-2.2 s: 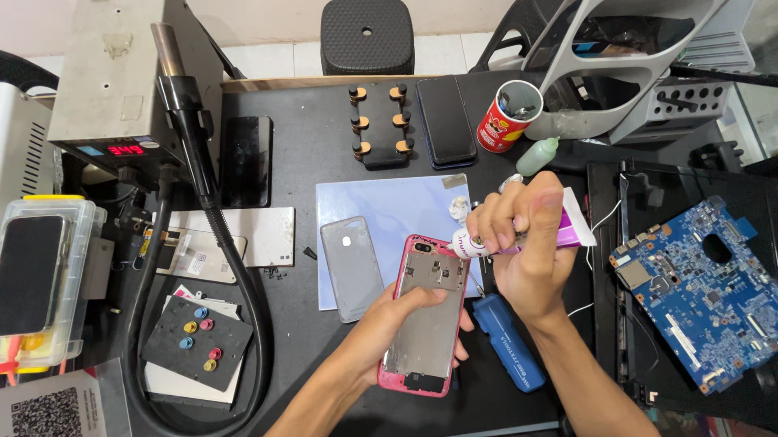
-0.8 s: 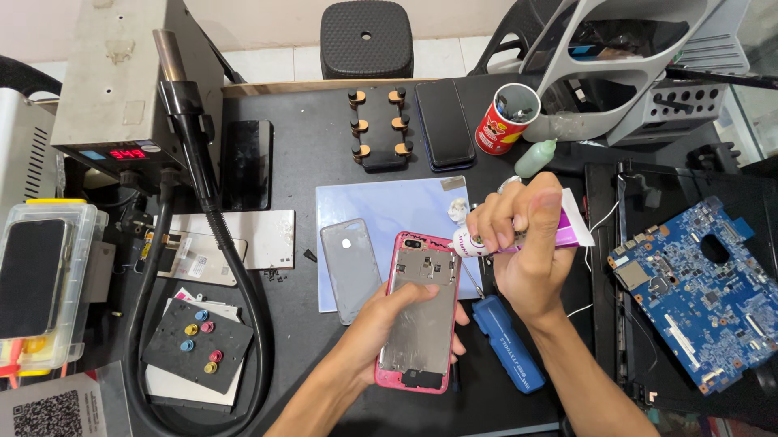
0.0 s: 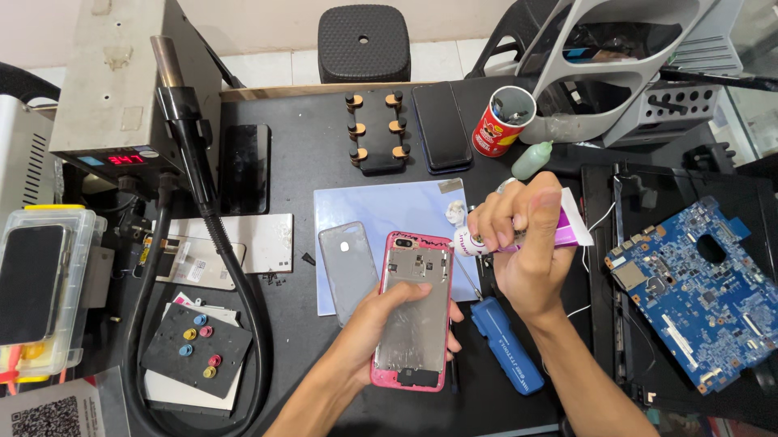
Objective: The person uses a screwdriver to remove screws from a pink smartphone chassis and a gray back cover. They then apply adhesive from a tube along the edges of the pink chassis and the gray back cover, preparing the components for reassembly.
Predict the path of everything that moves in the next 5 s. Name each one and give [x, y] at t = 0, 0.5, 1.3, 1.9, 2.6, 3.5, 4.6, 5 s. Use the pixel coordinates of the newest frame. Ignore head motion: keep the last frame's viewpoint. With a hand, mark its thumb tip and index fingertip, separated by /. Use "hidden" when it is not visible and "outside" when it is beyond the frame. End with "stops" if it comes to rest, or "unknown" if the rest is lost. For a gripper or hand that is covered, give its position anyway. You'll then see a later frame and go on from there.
pink smartphone chassis: [412, 312] [412, 311] [368, 260] [368, 269] [363, 270] [362, 270] [356, 266] [351, 263]
purple and white adhesive tube: [523, 231] [526, 230] [483, 209] [475, 202] [462, 220] [460, 224] [451, 232] [448, 237]
left hand: [422, 285]/[442, 287] [419, 283]/[442, 289] [368, 240]/[377, 230] [376, 247]/[386, 233] [373, 249]/[380, 236] [371, 247]/[380, 235] [364, 243]/[372, 233] [359, 239]/[367, 228]
right hand: [556, 194]/[524, 220] [559, 193]/[526, 222] [541, 159]/[474, 191] [491, 182]/[454, 186] [454, 206]/[438, 204] [452, 209]/[437, 211] [441, 213]/[429, 221] [439, 215]/[424, 225]

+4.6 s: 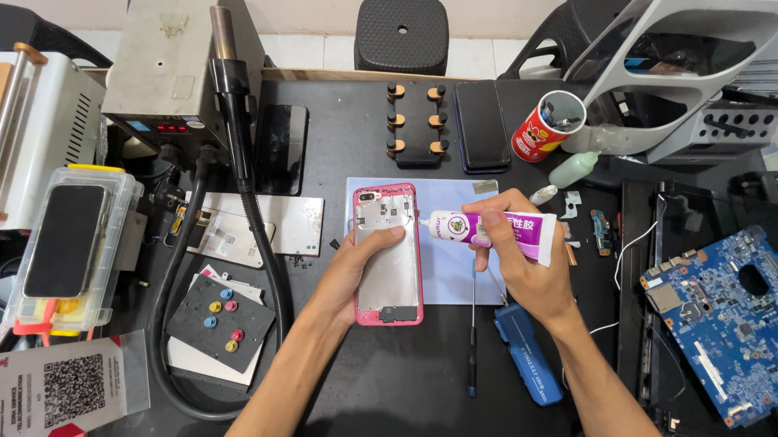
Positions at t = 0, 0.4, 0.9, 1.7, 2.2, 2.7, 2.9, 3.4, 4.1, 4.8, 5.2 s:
pink smartphone chassis: [388, 255] [384, 252] [379, 248] [371, 243] [367, 241] [364, 238] [362, 237] [359, 236] [354, 234] stops
purple and white adhesive tube: [492, 231] [489, 235] [485, 240] [478, 248] [476, 250] [476, 254] [475, 255] [475, 259] [476, 262] [471, 265] [466, 271]
left hand: [399, 233]/[406, 224] [395, 229]/[402, 219] [388, 224]/[398, 216] [378, 217]/[389, 206] [372, 215]/[386, 200] [368, 213]/[382, 201] [365, 209]/[374, 204] [362, 209]/[370, 205] [355, 207]/[365, 202] [350, 204]/[357, 196] [351, 203]/[359, 195]
right hand: [486, 210]/[469, 217] [483, 212]/[464, 221] [479, 216]/[459, 227] [473, 226]/[453, 237] [470, 231]/[450, 243] [469, 235]/[448, 246] [467, 235]/[448, 248] [465, 238]/[447, 251] [463, 243]/[446, 256] [462, 247]/[444, 257] [454, 253]/[440, 262]

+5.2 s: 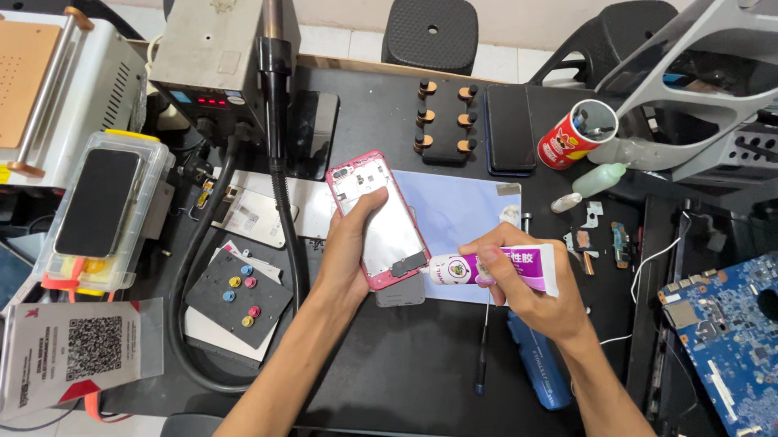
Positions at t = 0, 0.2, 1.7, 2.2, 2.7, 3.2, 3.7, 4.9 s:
pink smartphone chassis: [378, 221] [378, 221] [390, 222] [395, 221] [398, 222] [402, 225] [411, 228] [435, 243]
purple and white adhesive tube: [494, 268] [493, 269] [463, 285] [467, 283] [469, 279] [471, 278] [475, 275] [488, 268]
left hand: [383, 192]/[389, 185] [383, 193]/[389, 184] [392, 195]/[399, 187] [389, 192]/[405, 192] [391, 195]/[407, 198] [391, 194]/[410, 198] [376, 184]/[419, 196] [392, 200]/[441, 208]
right hand: [484, 249]/[467, 258] [482, 249]/[466, 258] [452, 268]/[438, 273] [456, 265]/[441, 270] [459, 262]/[443, 267] [462, 261]/[445, 264] [467, 256]/[451, 256] [480, 250]/[463, 250]

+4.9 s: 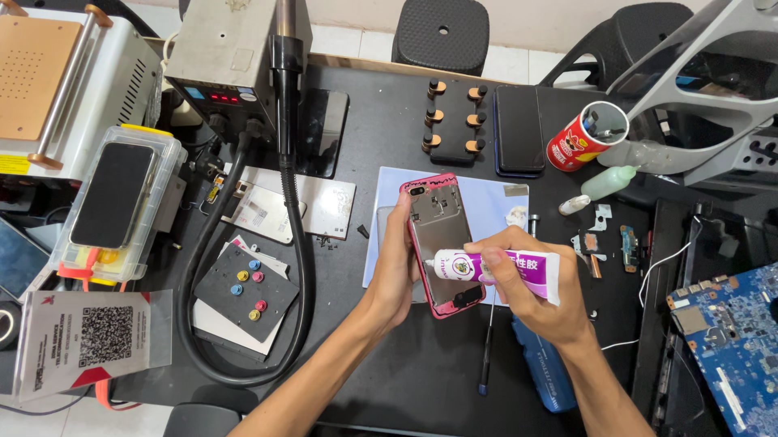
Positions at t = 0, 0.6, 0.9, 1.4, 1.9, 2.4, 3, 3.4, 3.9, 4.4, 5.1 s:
pink smartphone chassis: [444, 244] [453, 254] [457, 259] [461, 265] [465, 269] [471, 274] [475, 280] [478, 281] [482, 286] [481, 289] [470, 277]
purple and white adhesive tube: [497, 269] [505, 266] [509, 265] [512, 262] [516, 261] [523, 256] [526, 254] [530, 251] [537, 247] [567, 236] [657, 201]
left hand: [402, 199]/[450, 209] [415, 207]/[460, 213] [421, 210]/[467, 223] [421, 213]/[465, 220] [422, 218]/[472, 222] [427, 220]/[478, 229] [431, 224]/[489, 253] [431, 226]/[490, 245] [437, 230]/[495, 260] [435, 232]/[495, 248] [450, 232]/[460, 259]
right hand: [489, 252]/[472, 252] [497, 248]/[481, 248] [501, 245]/[484, 246] [505, 242]/[488, 243] [510, 239]/[493, 242] [515, 235]/[498, 239] [521, 231]/[501, 238] [524, 228]/[506, 235] [534, 222]/[513, 226] [572, 213]/[548, 214] [706, 184]/[639, 186]

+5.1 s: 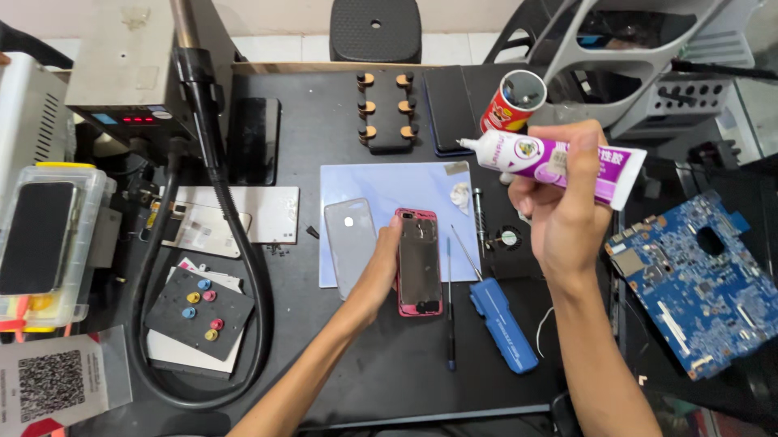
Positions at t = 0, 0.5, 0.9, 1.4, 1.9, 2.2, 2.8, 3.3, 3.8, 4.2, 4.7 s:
gray phone back cover: [351, 246] [351, 246] [351, 246] [351, 246] [348, 250] [343, 224] [391, 260] [392, 264] [389, 263] [384, 260] [379, 257]
purple and white adhesive tube: [557, 161] [586, 162] [589, 149] [582, 145] [541, 160] [526, 165] [468, 196] [463, 198] [466, 200] stops
left hand: [394, 223]/[411, 248] [402, 231]/[416, 238] [427, 259]/[415, 235] [416, 261]/[393, 226] [372, 262]/[323, 207] [351, 235]/[331, 196] [370, 205]/[427, 235] [376, 210]/[428, 235] [374, 210]/[423, 234] [368, 208]/[420, 233] [360, 201]/[410, 196]
right hand: [592, 139]/[541, 150] [634, 138]/[571, 146] [635, 118]/[570, 129] [632, 115]/[564, 126] [578, 128]/[521, 145] [561, 132]/[510, 149] [460, 177]/[447, 182] [457, 180]/[443, 186] [460, 180]/[448, 188] stops

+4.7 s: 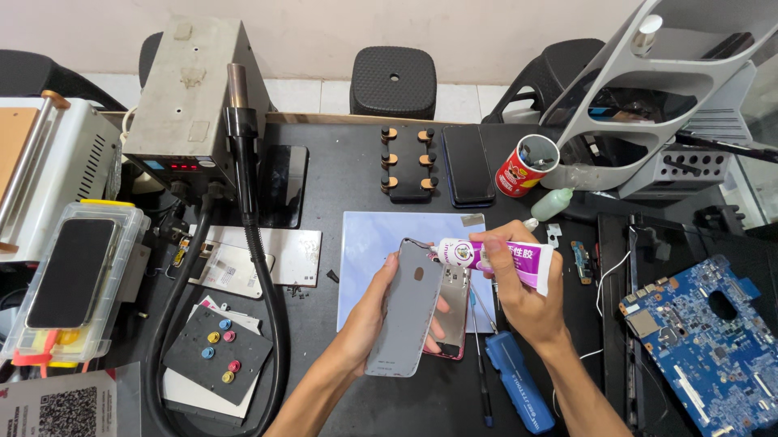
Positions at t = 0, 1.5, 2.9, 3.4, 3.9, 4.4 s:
gray phone back cover: [404, 308] [392, 299] [381, 288] [373, 285] [369, 282] [360, 278]
purple and white adhesive tube: [494, 259] [495, 256] [469, 267] [456, 280] [449, 283] [442, 288]
left hand: [389, 255]/[434, 247] [373, 247]/[420, 239] [358, 239]/[406, 238] [348, 239]/[402, 249] [340, 234]/[391, 236] [328, 234]/[386, 239]
right hand: [490, 240]/[476, 247] [488, 234]/[476, 243] [462, 249]/[452, 255] [450, 261]/[439, 268] [443, 264]/[433, 270] [436, 270]/[429, 277]

